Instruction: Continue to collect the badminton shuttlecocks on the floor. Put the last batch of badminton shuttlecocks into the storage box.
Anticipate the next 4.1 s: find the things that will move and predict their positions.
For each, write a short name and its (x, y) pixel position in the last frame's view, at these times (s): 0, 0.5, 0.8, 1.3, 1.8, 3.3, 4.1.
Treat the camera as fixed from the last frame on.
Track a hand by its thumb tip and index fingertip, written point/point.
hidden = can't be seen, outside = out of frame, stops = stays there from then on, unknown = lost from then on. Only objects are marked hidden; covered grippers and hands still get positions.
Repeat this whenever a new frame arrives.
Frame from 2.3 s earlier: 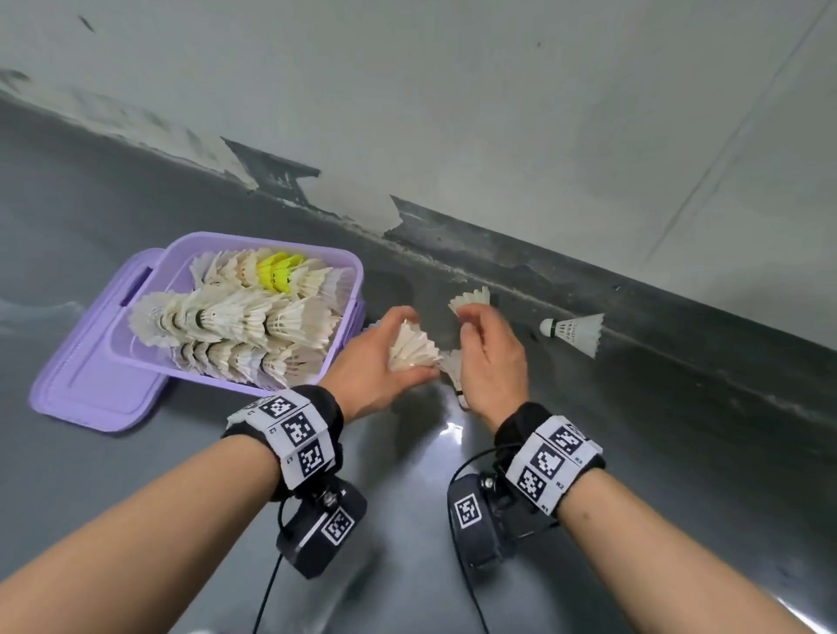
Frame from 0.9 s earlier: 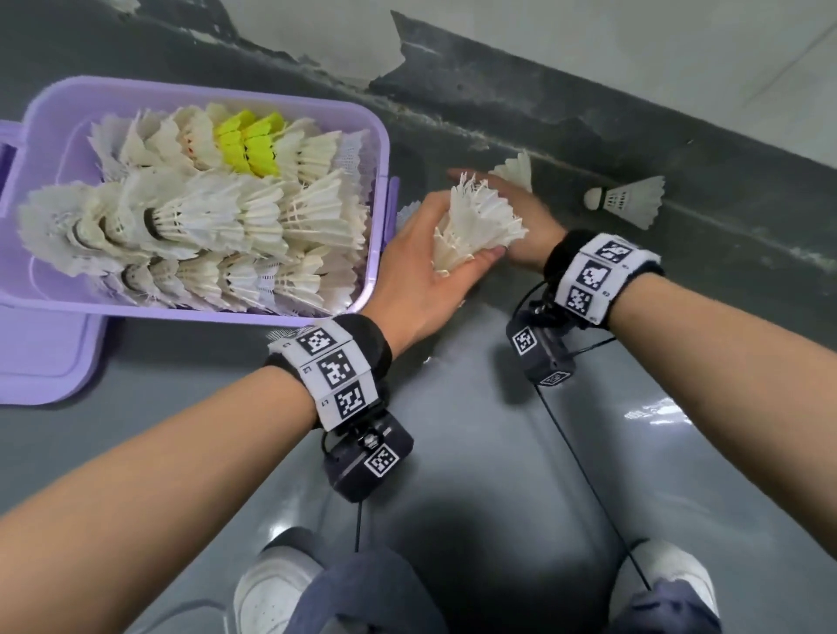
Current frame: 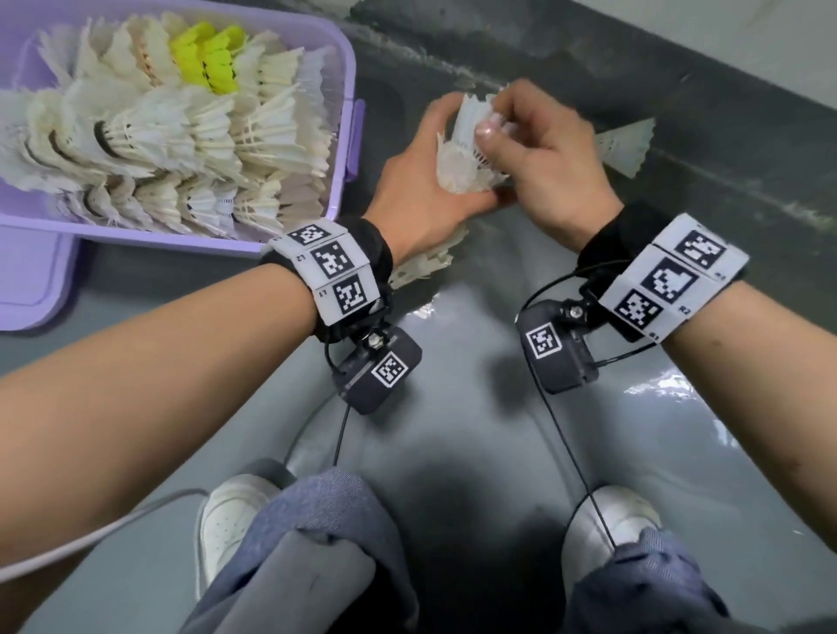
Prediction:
stack of white shuttlecocks: (464, 166) (446, 165) (451, 173) (455, 167) (452, 179) (217, 4) (141, 50)
white plastic shuttlecock: (473, 127) (459, 138) (465, 152) (456, 145) hidden hidden hidden
cream feather shuttlecock: (496, 127) (495, 135) (523, 123) (493, 104) (481, 149) outside hidden
white plastic shuttlecock: (624, 146) (624, 146) (624, 146) (624, 146) (624, 146) outside hidden
left hand: (509, 190)/(467, 104) (481, 168)/(452, 115) (486, 189)/(455, 115) (494, 193)/(460, 110) (480, 189)/(467, 144) (280, 84)/outside (175, 33)/(188, 44)
right hand: (477, 128)/(487, 137) (499, 169)/(490, 102) (552, 100)/(558, 96) (525, 87)/(547, 72) (506, 128)/(513, 126) outside (245, 22)/(263, 65)

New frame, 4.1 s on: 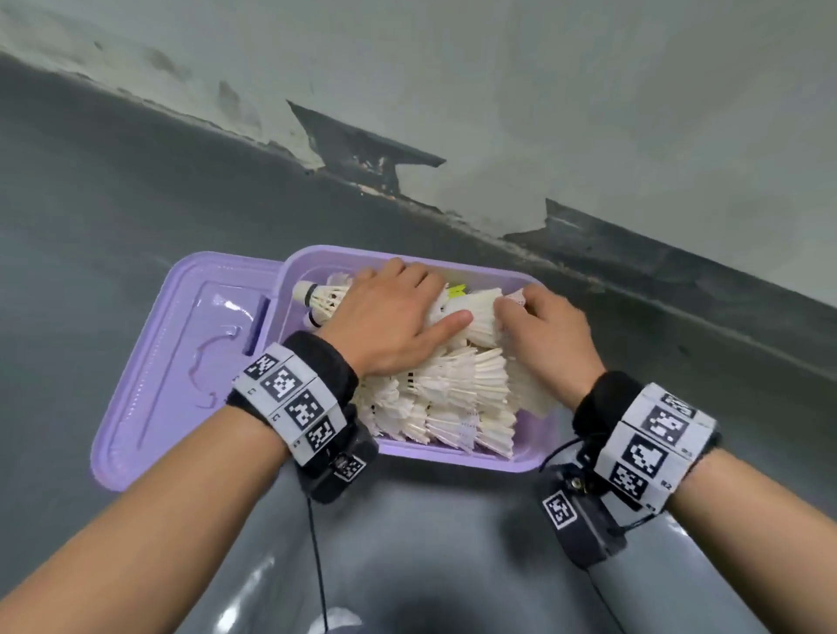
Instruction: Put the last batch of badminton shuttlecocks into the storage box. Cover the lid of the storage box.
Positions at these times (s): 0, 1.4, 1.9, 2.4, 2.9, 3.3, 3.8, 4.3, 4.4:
purple box lid: (196, 359) (196, 359) (196, 359) (196, 359) (195, 377) (199, 371) (269, 186) (400, 325) (404, 325)
left hand: (466, 315)/(435, 294) (430, 302)/(421, 280) (399, 262)/(387, 222) (158, 302)/(165, 309) (210, 389)/(106, 376) (139, 368)/(97, 397) (130, 242)/(128, 261) (313, 372)/(314, 365) (329, 390)/(320, 371)
right hand: (500, 297)/(503, 320) (446, 323)/(451, 288) (457, 291)/(488, 232) (361, 331)/(370, 285) (353, 346)/(362, 308) (356, 347)/(365, 305) (392, 288)/(402, 244) (611, 305)/(583, 301) (581, 315)/(572, 306)

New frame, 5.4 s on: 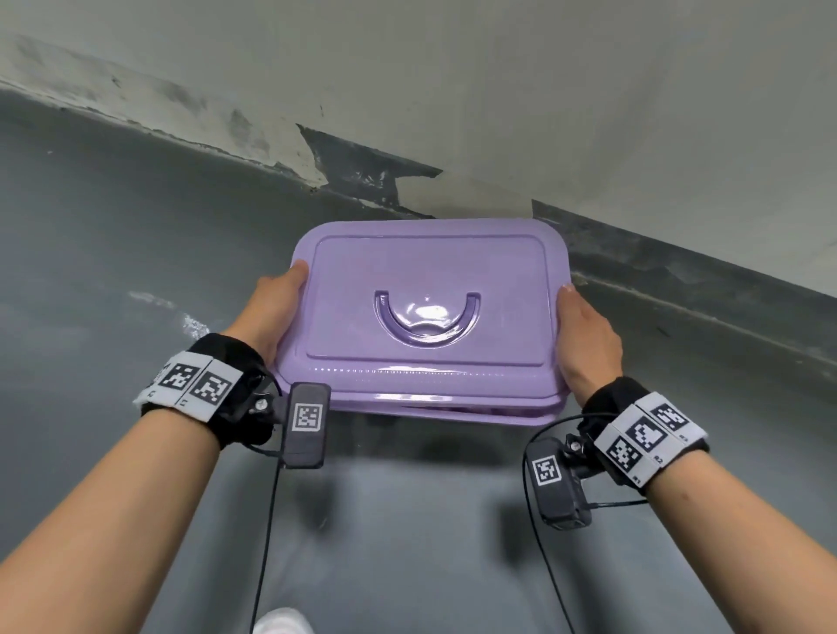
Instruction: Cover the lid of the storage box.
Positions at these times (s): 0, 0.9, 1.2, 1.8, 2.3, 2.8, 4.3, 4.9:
purple box lid: (426, 311) (423, 330) (424, 328) (425, 330) (425, 331) (425, 330) (537, 285) (566, 283)
purple storage box: (426, 346) (426, 346) (426, 346) (426, 346) (426, 341) (425, 342) (536, 299) (563, 299)
left hand: (300, 257)/(300, 283) (306, 271)/(298, 300) (308, 270)/(299, 301) (310, 266)/(286, 292) (314, 271)/(328, 295) (307, 267)/(286, 308) (431, 267)/(420, 246) (420, 248)/(421, 244)
right hand: (576, 290)/(546, 307) (559, 317)/(547, 335) (559, 313)/(549, 337) (562, 314)/(565, 326) (552, 318)/(531, 323) (546, 311)/(537, 333) (659, 320)/(658, 308) (701, 304)/(713, 297)

